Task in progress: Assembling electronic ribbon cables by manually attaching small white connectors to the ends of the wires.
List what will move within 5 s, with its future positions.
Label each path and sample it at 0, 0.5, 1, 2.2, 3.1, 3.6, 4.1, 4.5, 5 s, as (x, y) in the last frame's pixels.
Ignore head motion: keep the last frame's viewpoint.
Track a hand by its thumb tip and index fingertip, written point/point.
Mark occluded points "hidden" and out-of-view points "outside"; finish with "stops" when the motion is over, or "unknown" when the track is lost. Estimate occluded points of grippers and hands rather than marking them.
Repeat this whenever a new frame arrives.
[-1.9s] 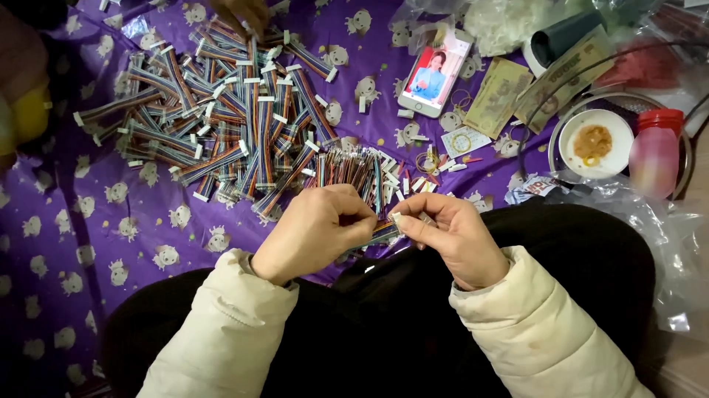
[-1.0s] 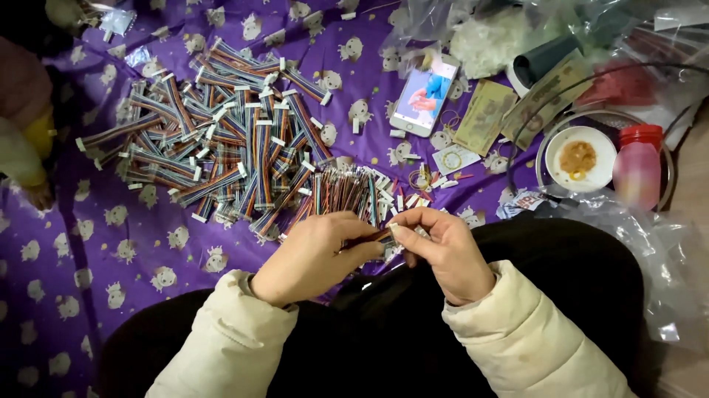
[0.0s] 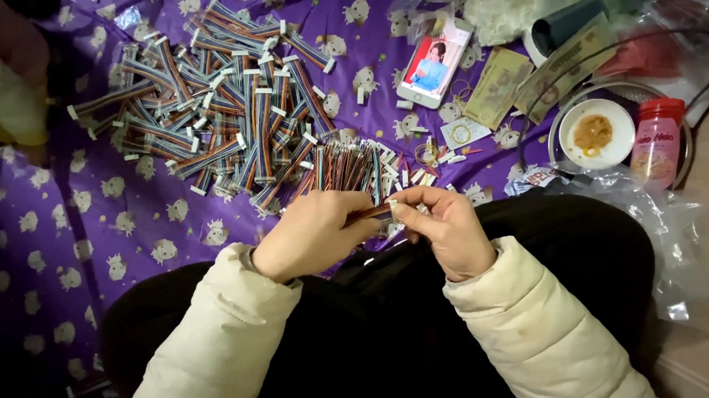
multicolored ribbon cable: hidden hidden hidden (380, 162) (379, 146) (369, 145) (338, 175) (375, 209) (376, 251)
left hand: (372, 227)/(367, 229) (379, 218)/(371, 226) (323, 159)/(327, 139) (388, 157)/(388, 181) (403, 184)/(408, 203) (383, 158)/(396, 166) (300, 111)/(318, 109) (377, 158)/(387, 151) (410, 204)/(410, 214)
right hand: (394, 209)/(390, 201) (395, 202)/(390, 196) (462, 146)/(450, 136) (390, 186)/(393, 201) (394, 203)/(389, 212) (383, 214)/(393, 241) (374, 241)/(391, 258) (373, 218)/(384, 236) (408, 186)/(406, 190)

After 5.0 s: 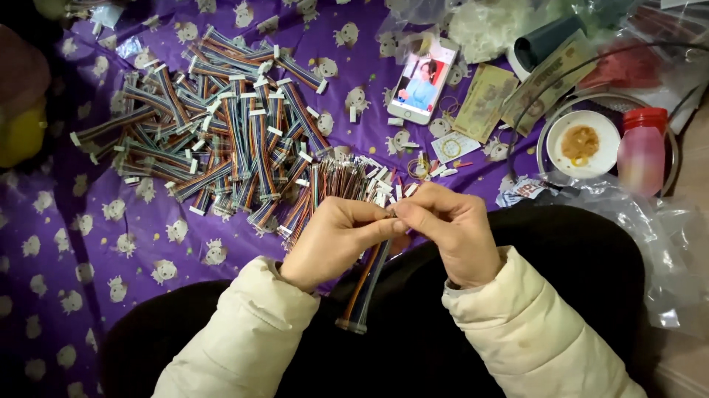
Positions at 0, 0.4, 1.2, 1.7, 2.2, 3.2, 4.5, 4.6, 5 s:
multicolored ribbon cable: (368, 274) (366, 278) (367, 281) (371, 285) (369, 278) (367, 283) (364, 284) (366, 280) (352, 274)
left hand: (401, 227)/(401, 237) (402, 228)/(395, 249) (406, 231)/(402, 248) (404, 230)/(398, 251) (400, 228)/(406, 240) (401, 228)/(404, 242) (395, 233)/(394, 250) (395, 233)/(396, 244) (394, 224)/(399, 226)
right hand: (398, 209)/(396, 213) (398, 207)/(393, 217) (399, 204)/(393, 213) (388, 210)/(391, 218) (396, 202)/(393, 212) (396, 206)/(398, 220) (379, 223)/(382, 227) (382, 221)/(384, 226) (391, 204)/(388, 207)

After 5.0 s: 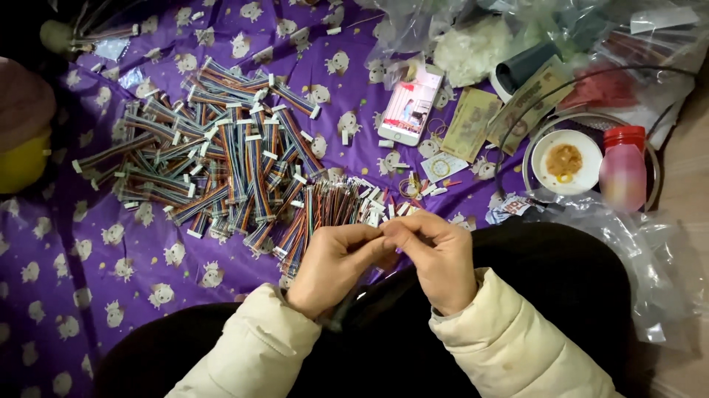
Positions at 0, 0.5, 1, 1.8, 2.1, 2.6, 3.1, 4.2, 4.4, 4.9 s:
multicolored ribbon cable: (350, 294) (347, 301) (350, 266) (347, 269) (334, 263) (328, 268) (342, 271) (341, 277) (340, 278) (335, 288)
small white connector: hidden hidden hidden hidden (386, 224) (405, 210) (390, 227) (389, 230) (391, 232) (390, 247)
handful of white connectors: hidden hidden (389, 248) (399, 256) (410, 252) (409, 229) hidden hidden hidden hidden
left hand: (390, 245)/(395, 247) (392, 240)/(400, 246) (375, 232)/(384, 248) (375, 237)/(382, 251) (365, 225)/(372, 235) (366, 225)/(375, 236) (379, 246)/(382, 260) (376, 255)/(380, 266) (376, 255)/(381, 269) (374, 274)/(374, 285)
right hand: (388, 226)/(384, 229) (394, 218)/(387, 224) (386, 236)/(374, 208) (387, 232)/(376, 215) (397, 225)/(387, 215) (412, 218)/(397, 191) (390, 252)/(386, 227) (398, 234)/(390, 217) (399, 243)/(393, 225) (401, 246)/(390, 234)

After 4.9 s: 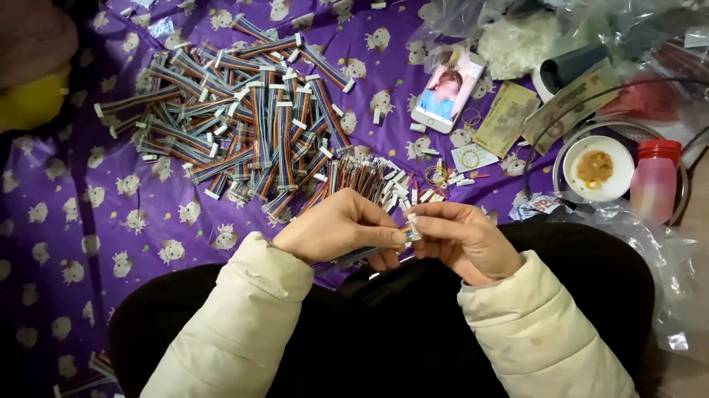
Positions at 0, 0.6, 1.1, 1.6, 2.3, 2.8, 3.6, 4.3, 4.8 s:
multicolored ribbon cable: (357, 255) (353, 257) (354, 259) (354, 263) (359, 259) (367, 253) (386, 245) (385, 228) (384, 231)
left hand: (402, 242)/(399, 253) (395, 244)/(395, 256) (395, 246)/(394, 259) (392, 247)/(390, 260) (391, 242)/(395, 254) (388, 225)/(391, 237) (388, 241)/(390, 255) (390, 234)/(388, 244) (388, 234)/(386, 244)
right hand: (423, 225)/(412, 212) (423, 232)/(409, 220) (417, 232)/(405, 219) (413, 233)/(405, 221) (405, 235)/(401, 224) (408, 233)/(404, 225) (404, 235)/(401, 226) (404, 230)/(402, 217) (404, 232)/(399, 225)

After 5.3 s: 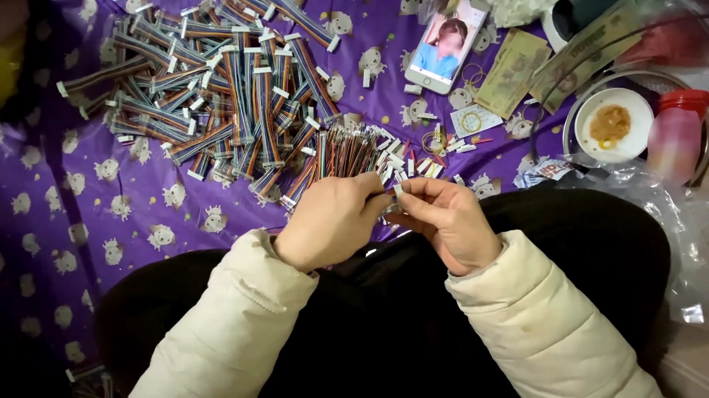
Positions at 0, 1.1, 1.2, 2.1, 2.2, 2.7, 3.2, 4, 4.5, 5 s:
multicolored ribbon cable: (381, 196) hidden hidden (210, 84) stops
multicolored ribbon cable: hidden hidden hidden hidden hidden hidden (361, 182) (360, 133) (350, 119) (356, 127)
small white connector: (399, 193) hidden hidden (222, 52) stops
handful of white connectors: hidden hidden hidden hidden hidden (462, 172) (472, 185) hidden hidden hidden
left hand: (382, 201)/(375, 204) (278, 112)/(275, 86) (275, 122)/(261, 76) (323, 167)/(316, 158) (313, 158)/(302, 155) (349, 170)/(339, 158) (367, 180)/(362, 191) (381, 186)/(390, 194) (377, 168)/(388, 164) (384, 178)/(385, 198)
right hand: (398, 195)/(394, 190) (417, 195)/(411, 175) (411, 217)/(413, 181) (388, 146)/(390, 136) (398, 147)/(401, 139) (429, 129)/(414, 118) (458, 138)/(447, 133) (378, 196)/(383, 222) (379, 191)/(393, 220) (375, 197)/(383, 222)

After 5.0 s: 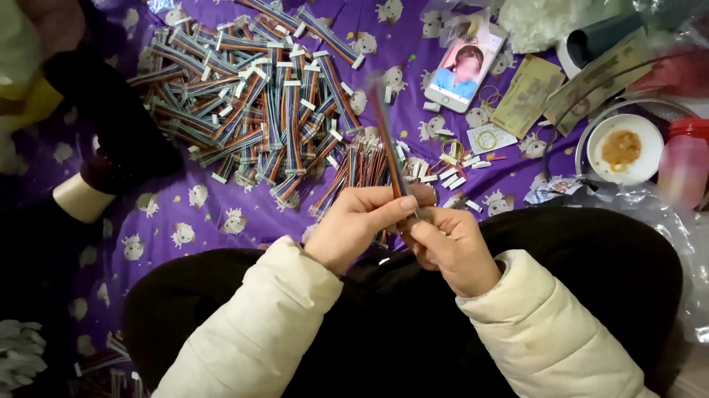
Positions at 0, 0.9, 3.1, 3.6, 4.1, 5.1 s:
multicolored ribbon cable: (392, 155) (376, 267) hidden hidden hidden (356, 303)
left hand: (419, 204)/(418, 222) (423, 226)/(423, 239) unknown
right hand: (406, 220)/(412, 244) (423, 196)/(422, 222) unknown

